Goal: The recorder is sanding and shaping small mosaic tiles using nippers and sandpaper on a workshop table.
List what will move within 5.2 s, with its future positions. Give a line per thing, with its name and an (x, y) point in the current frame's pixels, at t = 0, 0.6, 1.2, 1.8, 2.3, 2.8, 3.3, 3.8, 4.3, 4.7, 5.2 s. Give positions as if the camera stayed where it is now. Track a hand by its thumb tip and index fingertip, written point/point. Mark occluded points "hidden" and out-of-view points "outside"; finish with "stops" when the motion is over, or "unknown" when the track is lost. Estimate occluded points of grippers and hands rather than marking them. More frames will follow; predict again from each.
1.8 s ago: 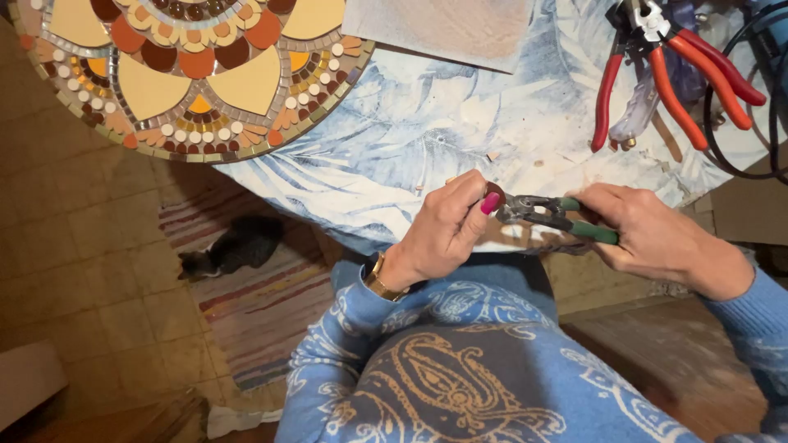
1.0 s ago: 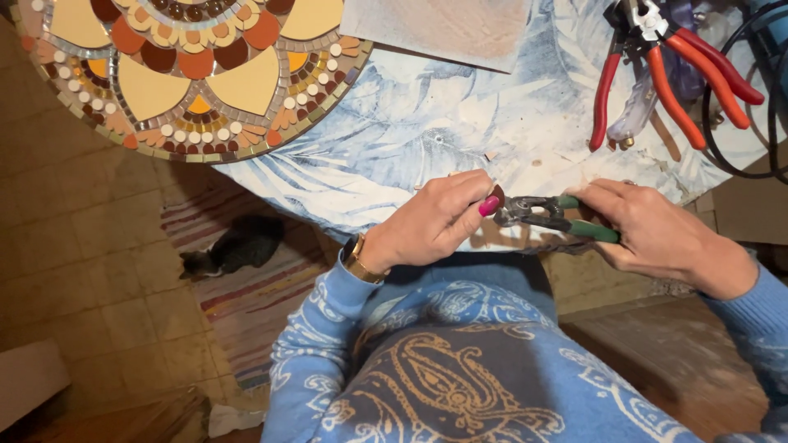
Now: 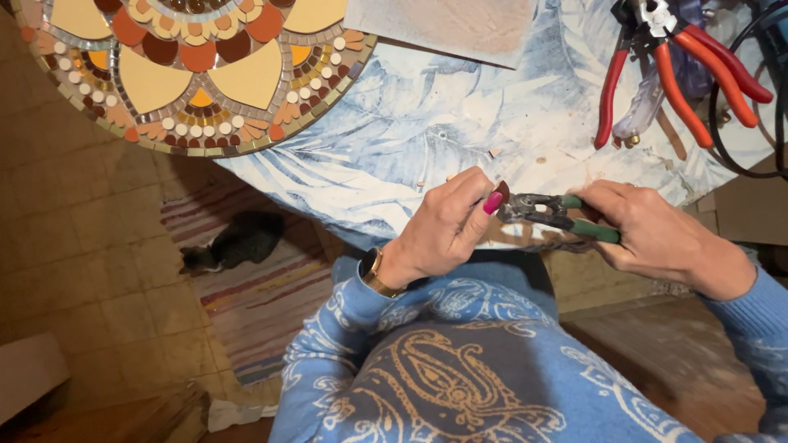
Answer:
left hand: (497, 202)/(495, 199) (495, 204)/(492, 198) (496, 206)/(491, 203) (490, 198)/(483, 203) (493, 207)/(486, 204) (493, 205)/(488, 204) (487, 210)/(477, 211) (486, 203)/(483, 206) stops

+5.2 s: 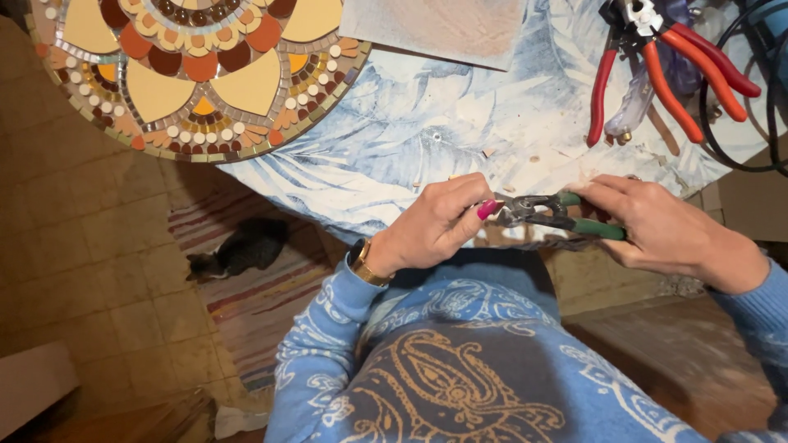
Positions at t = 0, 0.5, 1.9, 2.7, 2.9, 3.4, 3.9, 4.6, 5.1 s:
green-handled tile nippers: (553, 212) (553, 213) (683, 54) (758, 0) stops
small brown mosaic tile: (499, 204) (496, 209) (479, 205) (446, 224) (436, 223) (435, 229) (415, 223) (426, 224) (430, 231)
left hand: (487, 212)/(482, 209) (487, 214)/(478, 213) (473, 208)/(470, 212) (441, 222)/(440, 235) (431, 220)/(433, 234) (431, 228)/(431, 240) (412, 221)/(415, 233) (421, 219)/(424, 230) (425, 227)/(426, 238)
right hand: (597, 236)/(568, 181) (593, 232)/(570, 197) (689, 113)/(747, 61) (528, 118)/(519, 103) (518, 208)/(509, 183) (530, 229)/(516, 215) (551, 80)/(543, 65) (599, 272)/(666, 218) (410, 161)/(414, 92)

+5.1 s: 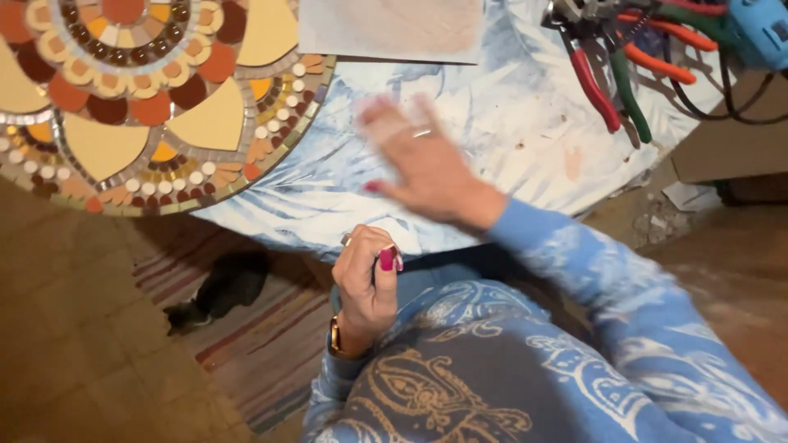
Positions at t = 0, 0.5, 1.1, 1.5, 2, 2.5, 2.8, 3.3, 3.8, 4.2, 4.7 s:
small brown mosaic tile: (393, 251) (480, 208) (511, 161) (516, 162) (526, 170) (558, 169) hidden hidden hidden hidden (483, 177)
dusty gray sandpaper sheet: (392, 25) (392, 25) (392, 25) outside outside (457, 135) (453, 147) (435, 152) (449, 134) (465, 109) (463, 107)
black marker pen: hidden hidden hidden hidden hidden outside outside outside (364, 71) (364, 71) hidden
left hand: (388, 248)/(390, 258) (472, 209)/(485, 211) (386, 96)/(400, 51) (387, 28)/(367, 0) (429, 51)/(406, 54) (445, 206)/(440, 200) (438, 237)/(441, 223) (439, 246)/(439, 237) (455, 235)/(450, 228) (464, 221)/(463, 212) (482, 208)/(455, 179)
right hand: (368, 184)/(363, 117) (549, 223)/(533, 194) (523, 161)/(511, 148) (527, 160)/(512, 150) (535, 171)/(523, 159) (570, 167)/(559, 156) (565, 47)/(550, 51) outside outside (499, 126)/(491, 124) (498, 172)/(502, 160)

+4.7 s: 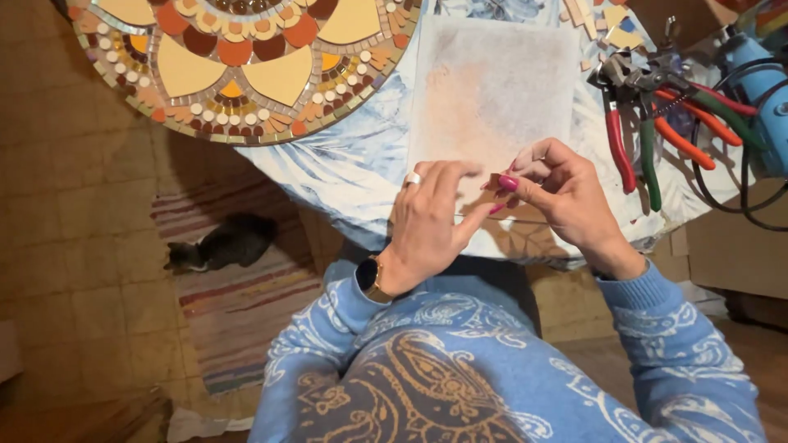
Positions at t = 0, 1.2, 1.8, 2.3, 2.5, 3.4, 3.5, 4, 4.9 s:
left hand: (492, 204)/(475, 169) (482, 266)/(487, 213) (475, 272)/(481, 213) (476, 274)/(483, 216) (475, 276)/(482, 220) (471, 273)/(477, 216) stops
right hand: (512, 178)/(518, 168) (524, 205)/(538, 207) (525, 204)/(522, 200) (536, 214)/(536, 211) (445, 144)/(453, 140) (530, 202)/(534, 202) (495, 179)/(491, 173) (516, 200)/(506, 193) (525, 201)/(526, 201)

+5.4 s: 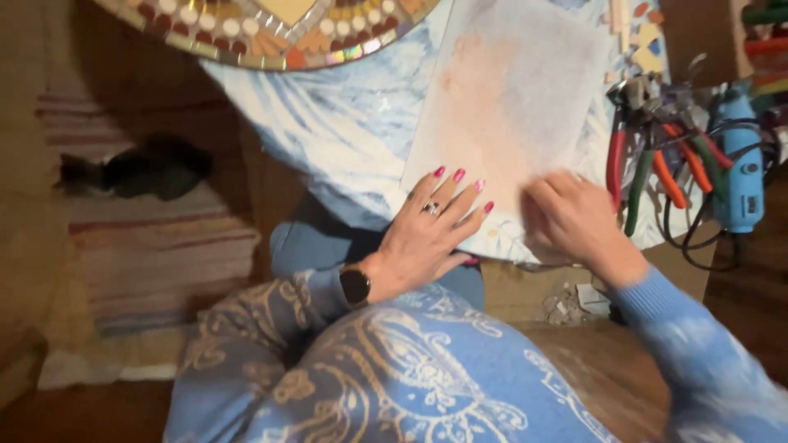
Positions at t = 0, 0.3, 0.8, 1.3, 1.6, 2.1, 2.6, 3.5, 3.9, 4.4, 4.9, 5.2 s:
small brown mosaic tile: hidden (531, 208) (523, 210) hidden hidden hidden (523, 212) (510, 214) stops
left hand: (464, 260)/(482, 205) (502, 241)/(512, 182) (501, 233)/(529, 193) (472, 255)/(486, 208) (469, 260)/(484, 210) (467, 260)/(482, 211) (492, 232)/(514, 186) (509, 236)/(509, 207) (506, 230)/(502, 209) (497, 213)/(506, 205) (495, 240)/(514, 211) (496, 235)/(512, 206)
right hand: (531, 199)/(531, 192) (538, 211)/(532, 218) (524, 215)/(507, 215) (522, 209)/(531, 205) (465, 143)/(471, 137) (461, 133)/(469, 127) (529, 217)/(528, 222) (515, 218)/(511, 220) (511, 227)/(509, 230) (517, 222)/(508, 231) (519, 219)/(512, 221) (513, 218)/(502, 222)

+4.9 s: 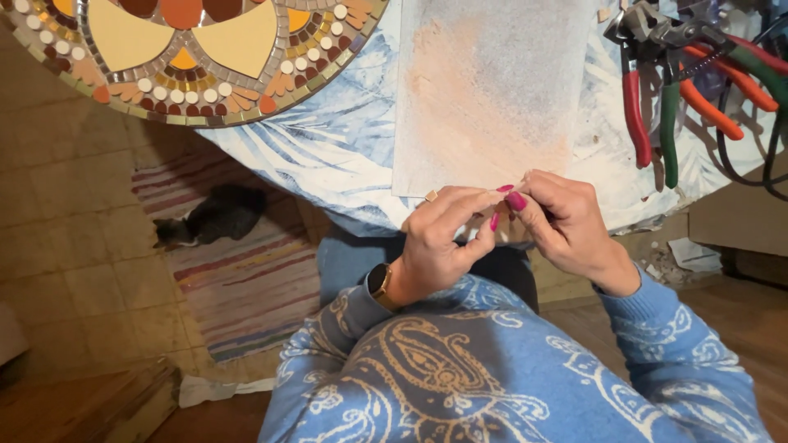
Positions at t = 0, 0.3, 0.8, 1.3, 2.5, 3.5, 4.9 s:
left hand: (487, 224)/(498, 191) (489, 218)/(495, 185) (486, 247)/(481, 188) (476, 250)/(474, 196) (477, 253)/(477, 196) (482, 251)/(480, 191) (480, 251)/(479, 189)
right hand: (513, 196)/(508, 198) (509, 196)/(502, 201) (549, 196)/(550, 191) (459, 110)/(464, 109) (457, 113)/(469, 116) (559, 189)/(578, 192) (522, 178)/(520, 176)

